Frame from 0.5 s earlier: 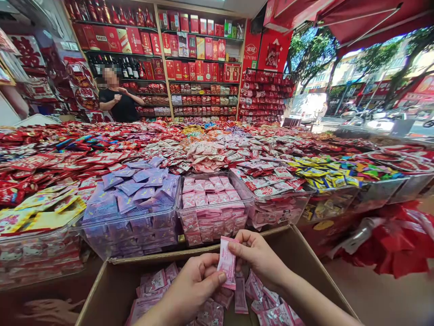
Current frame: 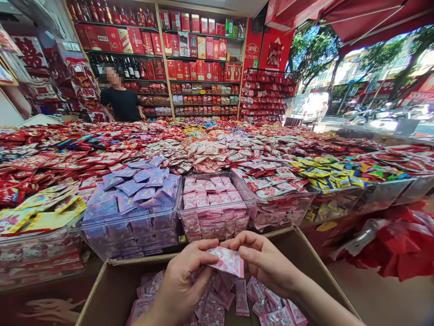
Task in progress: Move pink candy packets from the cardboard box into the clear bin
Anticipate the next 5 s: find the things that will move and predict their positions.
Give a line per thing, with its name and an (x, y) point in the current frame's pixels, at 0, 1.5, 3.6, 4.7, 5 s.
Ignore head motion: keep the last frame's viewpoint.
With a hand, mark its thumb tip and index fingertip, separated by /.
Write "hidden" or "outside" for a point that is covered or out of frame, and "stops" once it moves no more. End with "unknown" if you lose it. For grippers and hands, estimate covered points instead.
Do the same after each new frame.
pink candy packet: hidden hidden hidden (221, 271) (234, 243)
left hand: (207, 265)/(221, 263) (186, 207)/(187, 213) (201, 299)/(205, 281) (217, 274)/(214, 255) (210, 268)/(213, 252)
right hand: (238, 258)/(235, 249) (205, 210)/(204, 212) unknown

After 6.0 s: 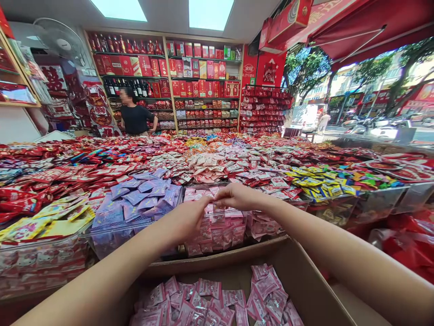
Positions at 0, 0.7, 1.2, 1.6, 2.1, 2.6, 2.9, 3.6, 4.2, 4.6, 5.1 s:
pink candy packet: hidden hidden hidden hidden hidden hidden hidden hidden (219, 295) (226, 285) (236, 282)
left hand: (203, 212)/(215, 199) (205, 211)/(213, 201) (205, 209)/(214, 202) (208, 216)/(217, 198) (207, 218)/(220, 206) (204, 219)/(221, 207) (204, 218)/(220, 207) (226, 253)/(237, 243) (209, 299)/(212, 276) (228, 284)/(227, 286) (230, 286)/(235, 272)
right hand: (218, 204)/(215, 206) (216, 212)/(215, 217) (218, 214)/(222, 213) (207, 212)/(214, 219) (210, 223)/(217, 225) (214, 228)/(224, 225) (218, 230)/(228, 224) outside/(237, 318) (231, 316)/(222, 292) (232, 274)/(233, 273) (239, 292)/(233, 281)

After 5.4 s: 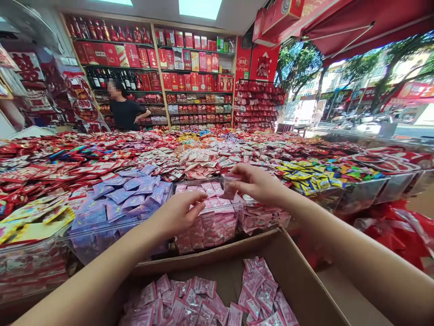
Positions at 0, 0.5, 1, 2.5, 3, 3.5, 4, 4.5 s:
pink candy packet: (230, 188) (223, 202) hidden hidden hidden hidden hidden hidden
pink candy packet: hidden hidden hidden hidden (233, 284) (222, 281) (235, 224) (230, 187)
left hand: (205, 205)/(211, 200) (207, 209)/(208, 218) (207, 210)/(208, 217) outside outside/(219, 282) (222, 291)/(224, 293) (215, 222)/(223, 215) (216, 210)/(215, 212)
right hand: (231, 185)/(232, 181) (226, 203)/(223, 202) (224, 208)/(216, 211) (255, 320)/(240, 301) (235, 284)/(232, 279) (228, 276)/(224, 264) (243, 231)/(228, 209) (232, 186)/(229, 184)

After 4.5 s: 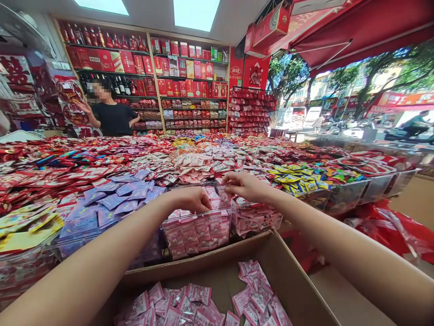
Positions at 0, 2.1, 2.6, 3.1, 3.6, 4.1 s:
pink candy packet: hidden (203, 292) (203, 292) (203, 294) (204, 297) (205, 275)

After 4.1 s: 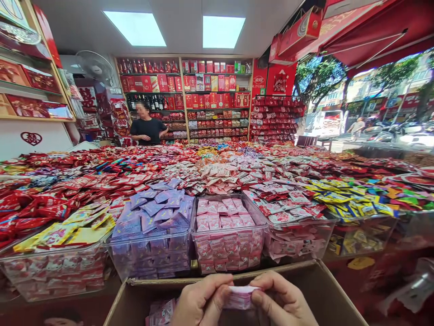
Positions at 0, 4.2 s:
right hand: (255, 293)/(254, 294) (260, 324)/(245, 293)

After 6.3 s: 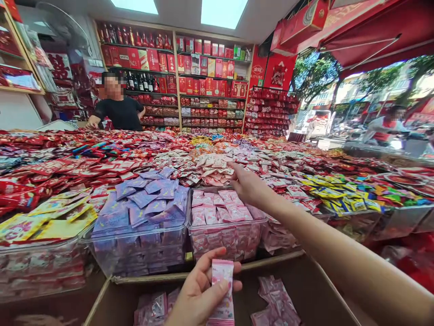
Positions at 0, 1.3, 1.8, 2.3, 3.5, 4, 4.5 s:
pink candy packet: (222, 292) (236, 267) (244, 198) hidden hidden hidden hidden
right hand: (232, 183)/(227, 171) (246, 264)/(244, 258) (238, 185)/(236, 184) (246, 210)/(240, 202) (260, 256)/(258, 262) unknown

